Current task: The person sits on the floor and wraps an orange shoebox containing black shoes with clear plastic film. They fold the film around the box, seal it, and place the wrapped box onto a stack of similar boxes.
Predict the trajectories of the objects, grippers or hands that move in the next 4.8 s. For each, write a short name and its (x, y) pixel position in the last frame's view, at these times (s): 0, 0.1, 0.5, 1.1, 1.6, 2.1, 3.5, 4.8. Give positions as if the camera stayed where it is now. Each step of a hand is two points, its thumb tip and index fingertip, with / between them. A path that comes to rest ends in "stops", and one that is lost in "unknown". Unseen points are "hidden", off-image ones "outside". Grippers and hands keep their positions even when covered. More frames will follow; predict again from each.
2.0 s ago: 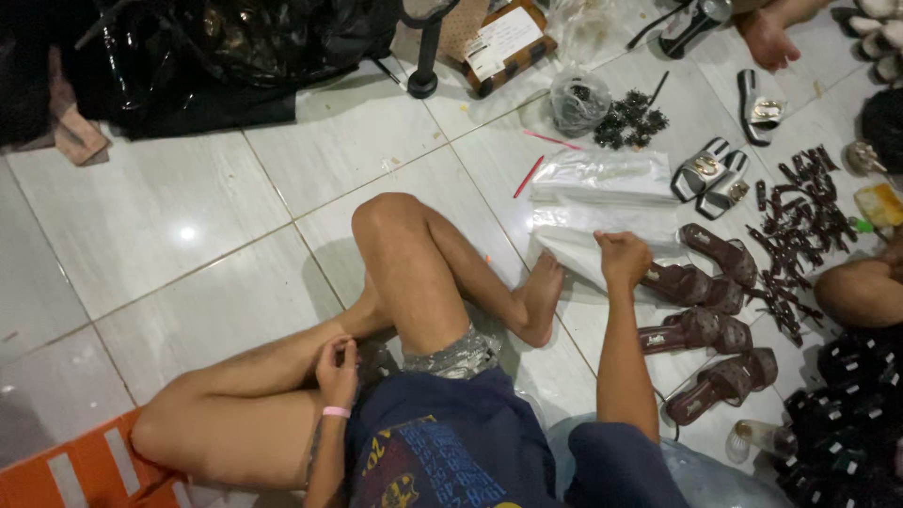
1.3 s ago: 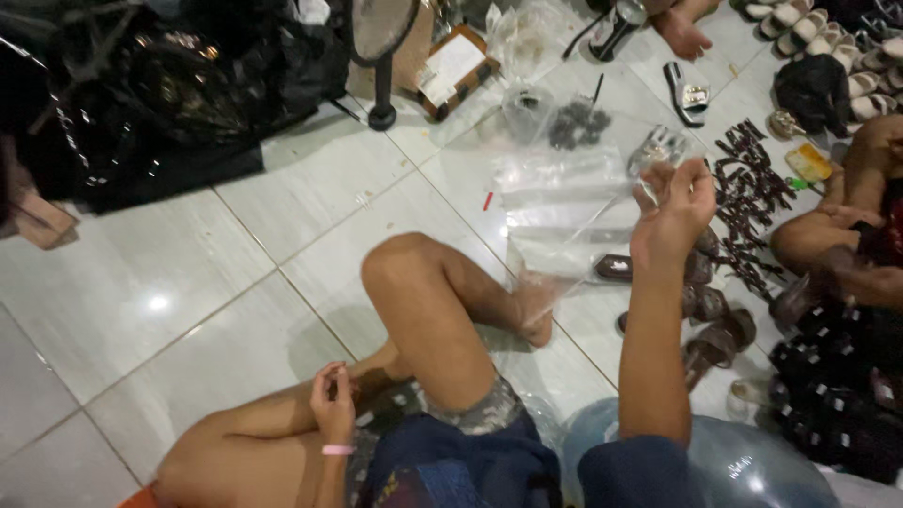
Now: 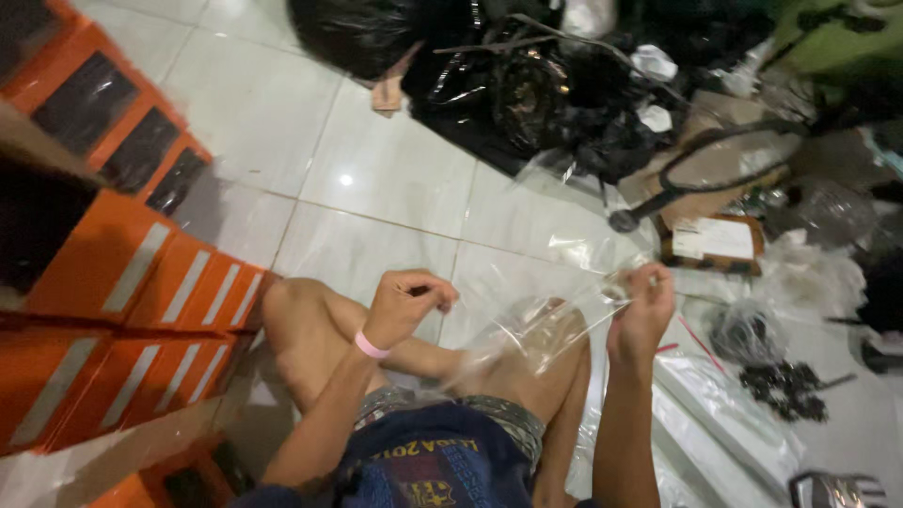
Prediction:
small clear plastic bag: (543, 310) (521, 307) (503, 299) (472, 311) (477, 294) (476, 294) (495, 310) (486, 307)
left hand: (450, 293)/(456, 293) (439, 282)/(448, 280) (479, 310)/(490, 307) (459, 306)/(448, 297) (463, 293)/(458, 295) (457, 293)/(454, 287) (435, 290)/(429, 289) (465, 304)/(463, 299)
right hand: (647, 268)/(644, 268) (610, 272)/(611, 270) (517, 322)/(507, 290) (504, 302)/(493, 289) (495, 297)/(485, 281) (481, 293)/(495, 291) (566, 293)/(556, 281) (522, 291)/(530, 255)

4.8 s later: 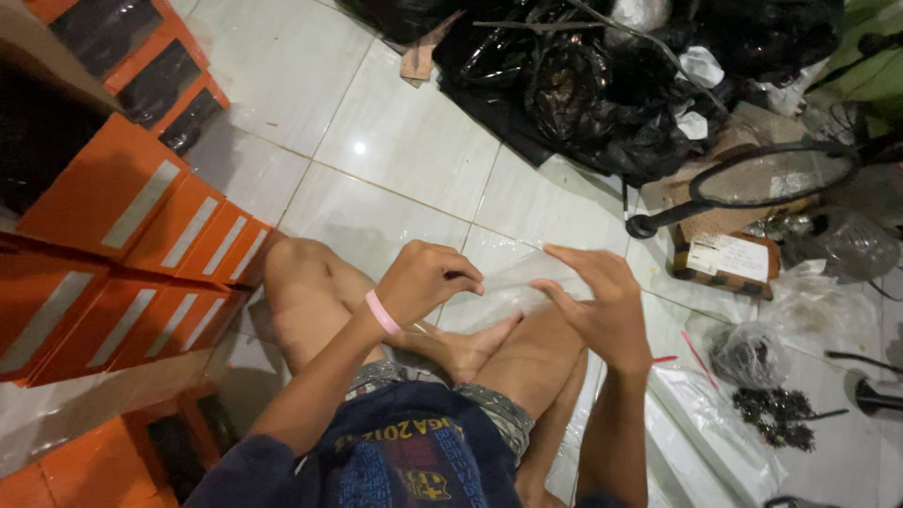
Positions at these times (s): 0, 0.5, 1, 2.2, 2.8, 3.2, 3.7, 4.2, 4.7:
small clear plastic bag: (497, 294) (476, 299) (473, 290) (461, 273) (532, 292) (552, 246) (569, 247) stops
large clear plastic bag: hidden hidden hidden hidden (692, 437) (657, 490) (628, 351) (603, 307) (524, 300)
left hand: (476, 288)/(475, 282) (442, 278)/(442, 277) (439, 279)/(439, 276) (428, 252)/(429, 251) (539, 211)/(542, 217) (528, 188)/(526, 184) (528, 324)/(546, 300) (526, 327)/(546, 274) (442, 298)/(447, 294)
right hand: (538, 282)/(552, 246) (486, 267)/(490, 263) (474, 272)/(475, 257) (468, 256)/(462, 248) (604, 344)/(619, 339) (591, 438)/(603, 432) (667, 398)/(655, 384) (628, 311)/(607, 328) (590, 294)/(571, 298)

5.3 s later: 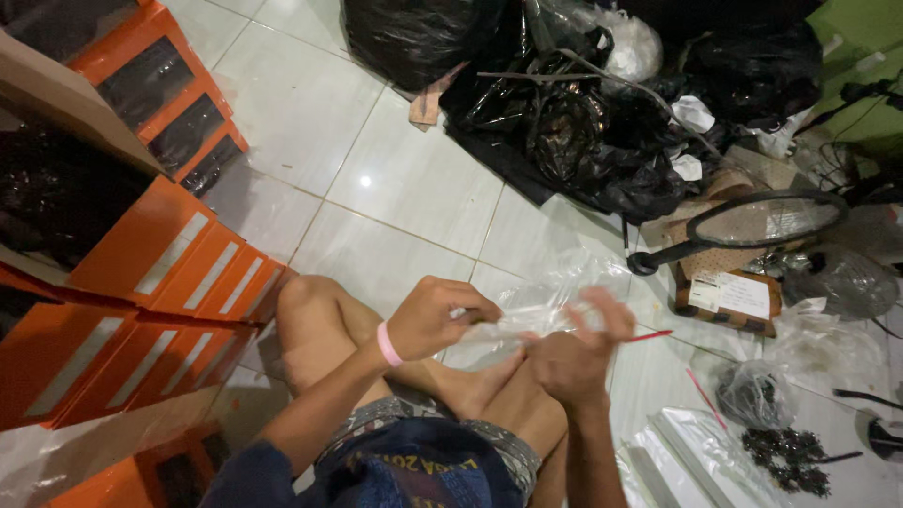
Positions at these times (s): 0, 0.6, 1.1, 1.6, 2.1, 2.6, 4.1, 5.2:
large clear plastic bag: (529, 317) (484, 325) (445, 322) (450, 334) (418, 330) (435, 334) (368, 435) (242, 338)
stack of orange shoeboxes with black shoes: (148, 243) (148, 243) (148, 243) (148, 243) (148, 243) (148, 243) (148, 243) (180, 192)
left hand: (485, 318)/(492, 311) (480, 338)/(476, 316) (435, 265)/(434, 262) (458, 370)/(482, 326) (407, 309)/(406, 294) (395, 335)/(382, 321) (321, 312)/(323, 285) (219, 258)/(168, 225)
right hand: (536, 324)/(583, 298) (486, 333)/(466, 320) (486, 356)/(479, 357) (482, 356)/(477, 343) (498, 335)/(484, 322) (491, 340)/(509, 313) (446, 327)/(432, 316) (232, 310)/(237, 268)

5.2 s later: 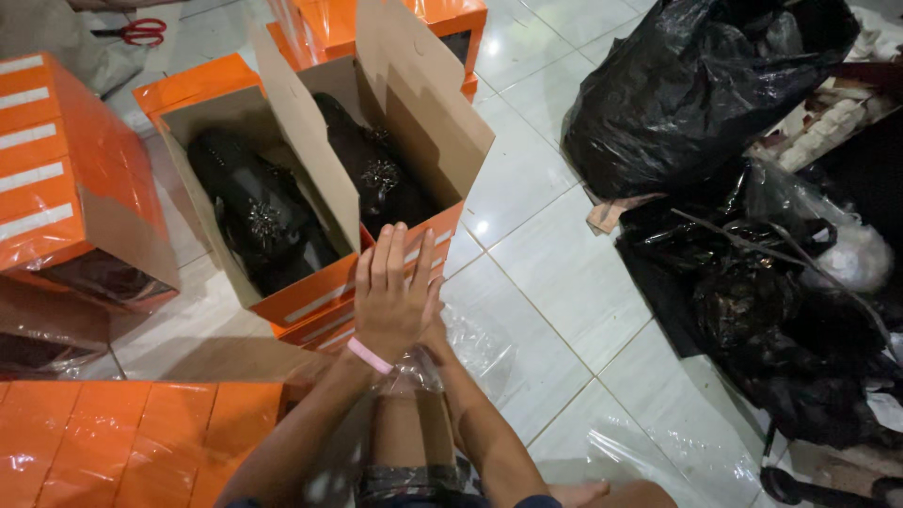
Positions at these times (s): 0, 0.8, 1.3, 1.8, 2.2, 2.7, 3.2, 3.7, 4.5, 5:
stack of orange shoeboxes with black shoes: (395, 198) (412, 200) (412, 194) (400, 193) (407, 228) (406, 206) (411, 202) (406, 199) (433, 205) (573, 312)
left hand: (436, 273)/(426, 234) (458, 282)/(453, 235) (457, 271)/(455, 233) (426, 268)/(427, 231) (426, 267)/(430, 233) (441, 260)/(436, 230) (454, 261)/(448, 232) (448, 262)/(442, 237) (502, 267)/(510, 229) (567, 313)/(580, 288)
right hand: (387, 307)/(406, 275) (406, 296)/(423, 258) (411, 284)/(442, 250) (414, 307)/(436, 268) (507, 341)/(496, 314) (397, 290)/(392, 271) (403, 294)/(402, 269) (386, 288)/(406, 255) (429, 318)/(444, 260) (523, 390)/(527, 342)

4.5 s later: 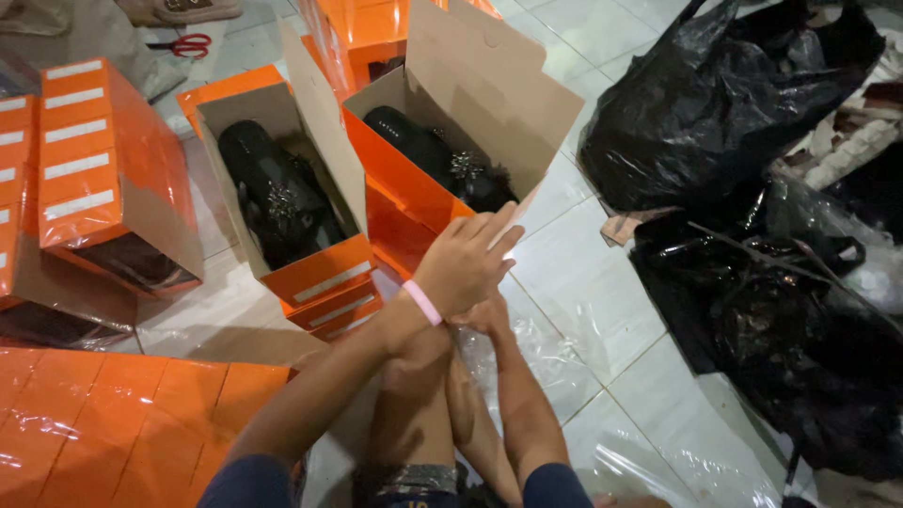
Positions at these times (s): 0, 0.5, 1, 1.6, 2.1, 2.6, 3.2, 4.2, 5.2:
stack of orange shoeboxes with black shoes: (444, 198) (573, 308) (574, 300) (569, 311) (565, 315) (566, 316) (570, 310) (573, 316) (543, 309)
left hand: (510, 264)/(519, 225) (574, 311)/(587, 285) (479, 278)/(466, 253) (463, 323)/(462, 305) (473, 325)/(462, 257) (495, 305)/(465, 216) (504, 260)/(497, 231) (547, 290)/(555, 273) (547, 197)/(529, 192)
right hand: (439, 320)/(457, 263) (531, 398)/(537, 350) (531, 398)/(543, 353) (529, 399)/(542, 366) (566, 408)/(586, 368) (609, 366)/(689, 357) (645, 356)/(661, 353) (642, 359)/(636, 352) (523, 476)/(574, 426)

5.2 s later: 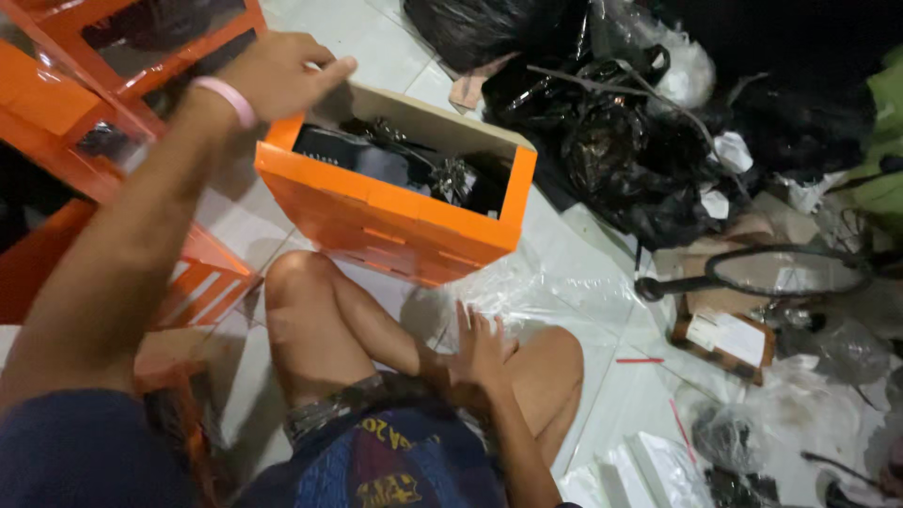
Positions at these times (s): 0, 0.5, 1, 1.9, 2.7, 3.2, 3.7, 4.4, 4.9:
small clear plastic bag: (586, 299) (586, 299) (586, 299) (586, 299) (586, 299) (586, 299) (626, 307) (685, 95) outside
large clear plastic bag: (501, 303) (520, 333) (519, 345) (398, 311) (406, 246) (358, 250) (333, 236) (387, 251) (382, 264)
left hand: (349, 65)/(330, 65) (487, 404)/(529, 324) (479, 393)/(526, 364) (239, 151)/(242, 176) (310, 43)/(311, 59) (296, 56)/(300, 57) (273, 96)/(270, 95) (276, 91)/(279, 91) (273, 100)/(278, 113)
right hand: (438, 352)/(468, 293) (569, 341)/(553, 333) (493, 408)/(500, 392) (562, 250)/(560, 277) (545, 138)/(542, 139) (510, 303)/(546, 262) (538, 286)/(537, 281) (682, 51)/(673, 55) (598, 69)/(669, 8)

